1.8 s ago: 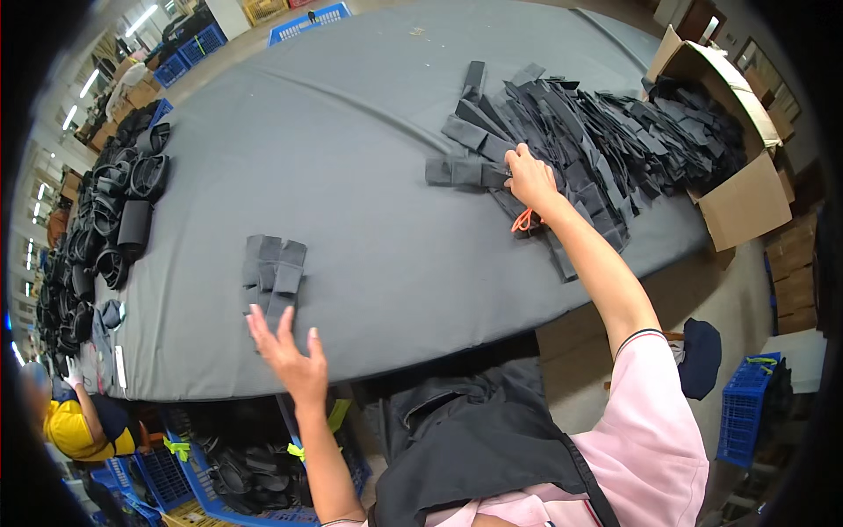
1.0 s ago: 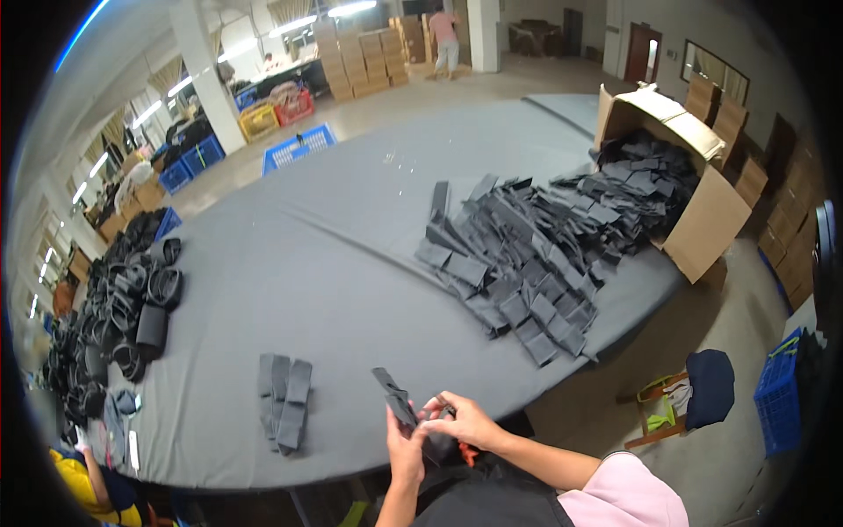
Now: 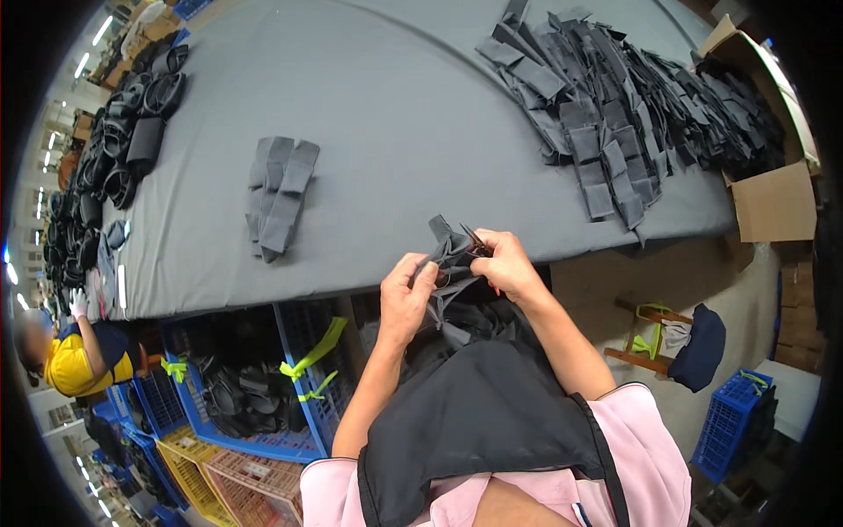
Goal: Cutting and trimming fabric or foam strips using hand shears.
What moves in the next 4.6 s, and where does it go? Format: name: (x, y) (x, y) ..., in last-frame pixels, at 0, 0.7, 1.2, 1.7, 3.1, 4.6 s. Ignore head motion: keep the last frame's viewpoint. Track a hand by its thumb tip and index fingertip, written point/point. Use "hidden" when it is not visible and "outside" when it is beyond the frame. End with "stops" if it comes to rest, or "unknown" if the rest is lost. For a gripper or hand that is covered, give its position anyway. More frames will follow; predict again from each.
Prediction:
dark gray fabric strip with sewn loops: (449, 258) (430, 291) (433, 295) (435, 304) (432, 316) (442, 264)
thread snips with orange loop: (479, 246) (458, 273) (462, 272) (463, 285) (460, 302) (469, 294)
left hand: (435, 265)/(437, 265) (404, 244)/(415, 283) (409, 246)/(423, 286) (415, 251)/(429, 284) (424, 268)/(436, 297) (441, 304)/(433, 270)
right hand: (473, 269)/(463, 253) (461, 280)/(457, 257) (466, 279)/(461, 260) (471, 292)/(464, 276) (471, 308)/(466, 293) (480, 299)/(479, 282)

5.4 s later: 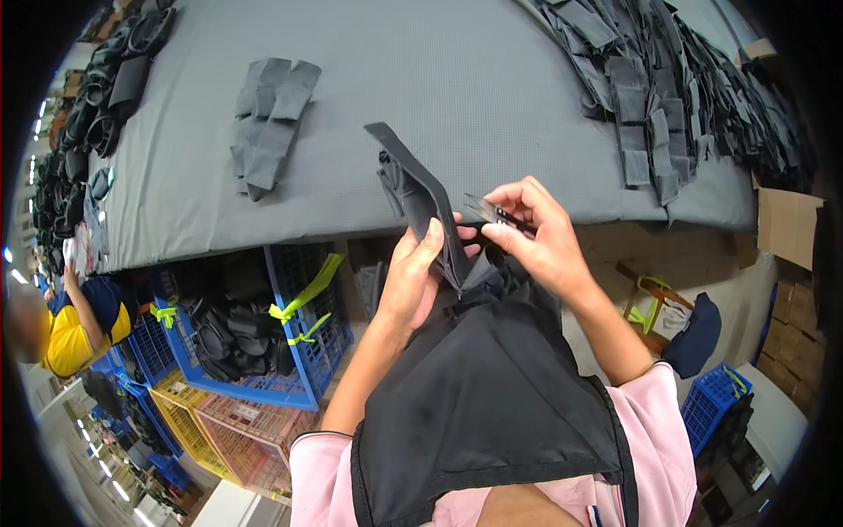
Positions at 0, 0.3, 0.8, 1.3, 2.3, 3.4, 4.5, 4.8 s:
dark gray fabric strip with sewn loops: (428, 211) (404, 203) (395, 202) (397, 194) (406, 212) (419, 211) (396, 225) (397, 231)
thread snips with orange loop: (499, 216) (479, 248) (455, 266) (466, 249) (494, 234) (487, 241) (480, 245) (431, 266)
left hand: (434, 222)/(443, 207) (392, 207)/(430, 202) (368, 202)/(409, 184) (382, 209)/(418, 188) (386, 215)/(418, 202) (397, 218)/(429, 218) (385, 221)/(404, 233) (395, 230)/(409, 257)
right hand: (485, 231)/(490, 209) (457, 256)/(467, 235) (457, 274)/(459, 251) (459, 256)/(470, 238) (483, 239)/(491, 218) (490, 246)/(494, 228) (477, 258)/(478, 243) (432, 275)/(430, 253)

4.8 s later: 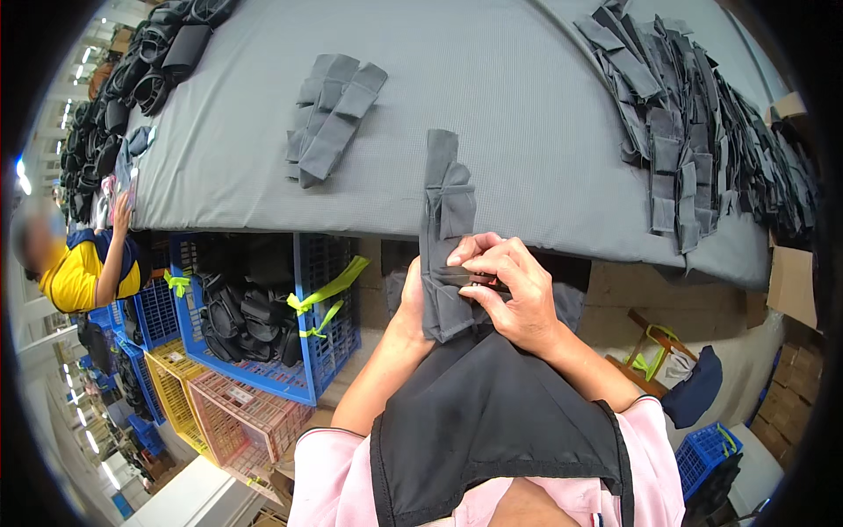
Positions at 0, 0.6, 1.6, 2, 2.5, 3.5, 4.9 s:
dark gray fabric strip with sewn loops: (445, 240) (457, 240) (484, 240) (487, 246) (492, 253) (502, 282) (510, 263)
thread snips with orange loop: (472, 278) (460, 282) (536, 233) (536, 237) (535, 242) (562, 225) (583, 220)
left hand: (443, 238)/(452, 266) (460, 248)/(490, 255) (473, 240)/(489, 237) (483, 256)/(493, 247) (493, 260)/(498, 251) (497, 258)/(523, 228) (515, 283)/(520, 242)
right hand: (470, 287)/(473, 265) (466, 290)/(469, 272) (539, 245)/(546, 218) (539, 242)/(544, 224) (533, 248)/(542, 223) (530, 238)/(536, 231) (554, 234)/(562, 240)

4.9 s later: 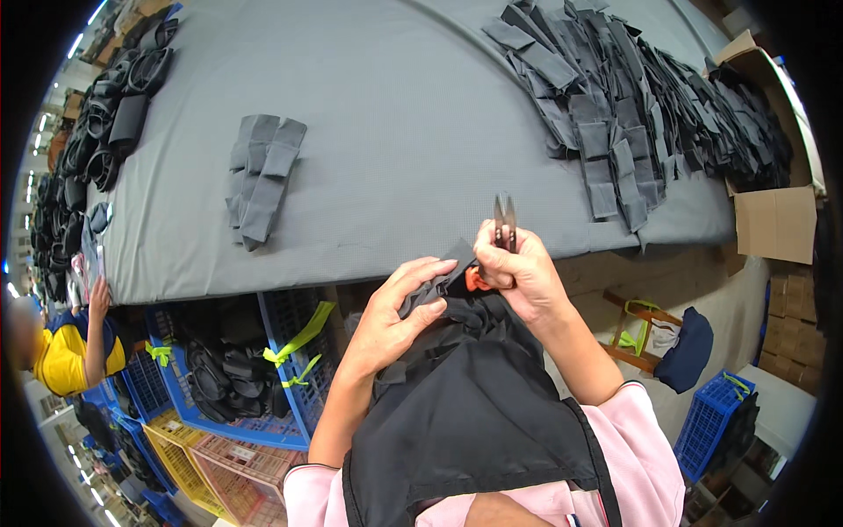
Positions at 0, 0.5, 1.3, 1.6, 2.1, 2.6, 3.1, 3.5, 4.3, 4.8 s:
dark gray fabric strip with sewn loops: (441, 290) (436, 265) (441, 283) (429, 281) (434, 281) (433, 285) (441, 288) (436, 296) stops
thread snips with orange loop: (504, 232) (494, 262) (479, 223) (482, 270) (476, 272) (448, 273) (471, 272) (474, 290) (481, 351) (484, 295)
left hand: (448, 308)/(449, 266) (436, 296)/(439, 255) (455, 305)/(452, 275) (439, 275)/(437, 264) (444, 281)/(442, 268) (448, 285)/(445, 273) (450, 289)/(451, 275) (446, 293)/(450, 283) (441, 297)/(444, 287) (437, 291)/(442, 280)
right hand: (477, 253)/(488, 256) (485, 270)/(495, 247) (458, 236)/(460, 243) (476, 278)/(486, 255) (471, 276)/(477, 258) (461, 279)/(456, 260) (463, 280)/(467, 259) (452, 291)/(462, 274) (473, 330)/(450, 320) (468, 296)/(467, 278)

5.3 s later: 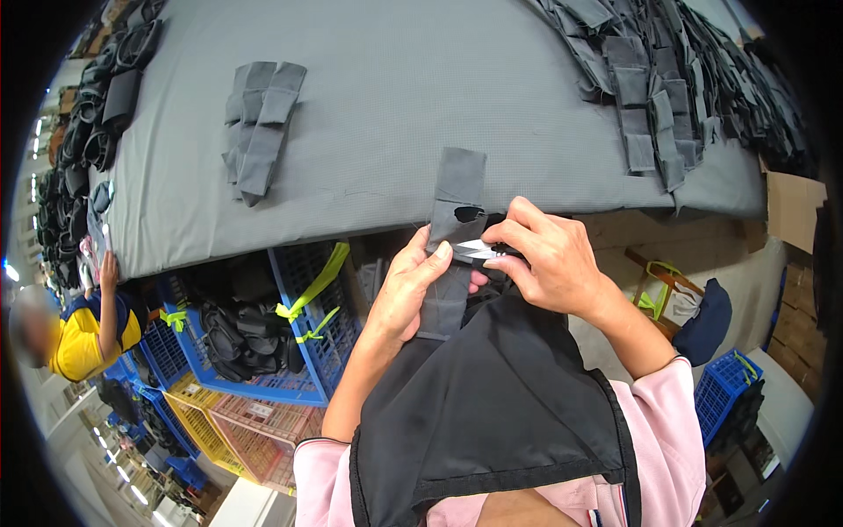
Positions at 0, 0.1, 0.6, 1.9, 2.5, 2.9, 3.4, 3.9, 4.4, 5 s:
dark gray fabric strip with sewn loops: (453, 242) (453, 244) (458, 250) (460, 257) (447, 240) (432, 235) (433, 231) (435, 232) stops
thread snips with orange loop: (482, 252) (482, 253) (491, 260) (474, 261) (475, 259) (505, 286) (480, 253) (475, 252) (470, 253) (512, 222)
left hand: (450, 239)/(463, 231) (450, 240)/(463, 232) (456, 247)/(467, 236) (468, 265)/(473, 252) (444, 243)/(449, 221) (428, 221)/(442, 215) (428, 225)/(438, 209) (432, 230)/(441, 210) (430, 230)/(439, 210) (442, 233)/(445, 218)
right hand: (496, 261)/(497, 238) (498, 260)/(498, 239) (501, 267)/(506, 249) (489, 263)/(487, 247) (470, 262)/(460, 242) (477, 302)/(492, 293) (480, 263)/(488, 237) (476, 262)/(485, 243) (477, 263)/(485, 245) (502, 232)/(511, 214)

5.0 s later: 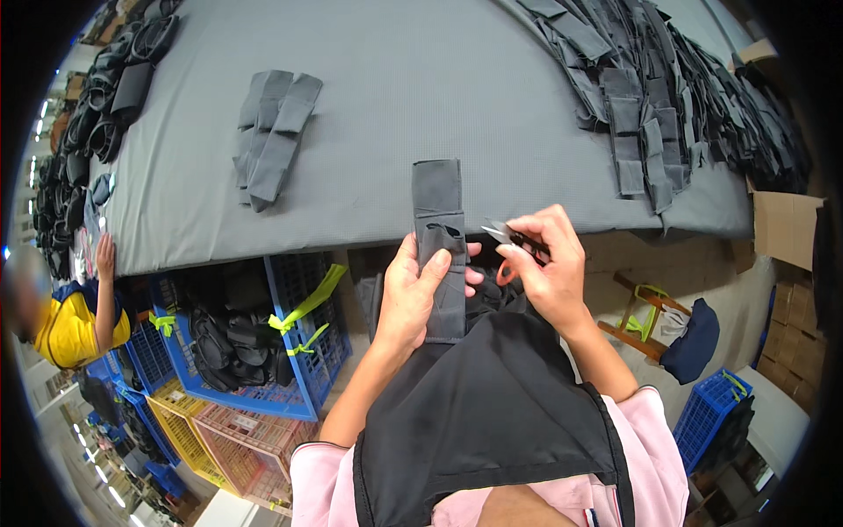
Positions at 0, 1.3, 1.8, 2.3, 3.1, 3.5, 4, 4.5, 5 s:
dark gray fabric strip with sewn loops: (441, 250) (452, 256) (460, 260) (461, 261) (466, 259) (467, 262) (427, 235) (409, 224) (413, 224)
thread snips with orange loop: (514, 238) (498, 239) (475, 238) (471, 235) (501, 245) (505, 242) (512, 236) (478, 297) (473, 297)
left hand: (450, 246)/(451, 233) (459, 256)/(463, 244) (468, 266)/(465, 241) (470, 269)/(464, 240) (470, 269)/(470, 243) (472, 272)/(472, 245) (423, 224)/(440, 218) (397, 201)/(413, 200) (402, 200)/(417, 199)
right hand: (505, 247)/(514, 231) (489, 244)/(498, 230) (496, 247)/(483, 224) (492, 249)/(484, 227) (499, 251)/(504, 236) (499, 248)/(504, 234) (504, 248)/(509, 230) (483, 306)/(487, 287) (480, 307)/(480, 289)

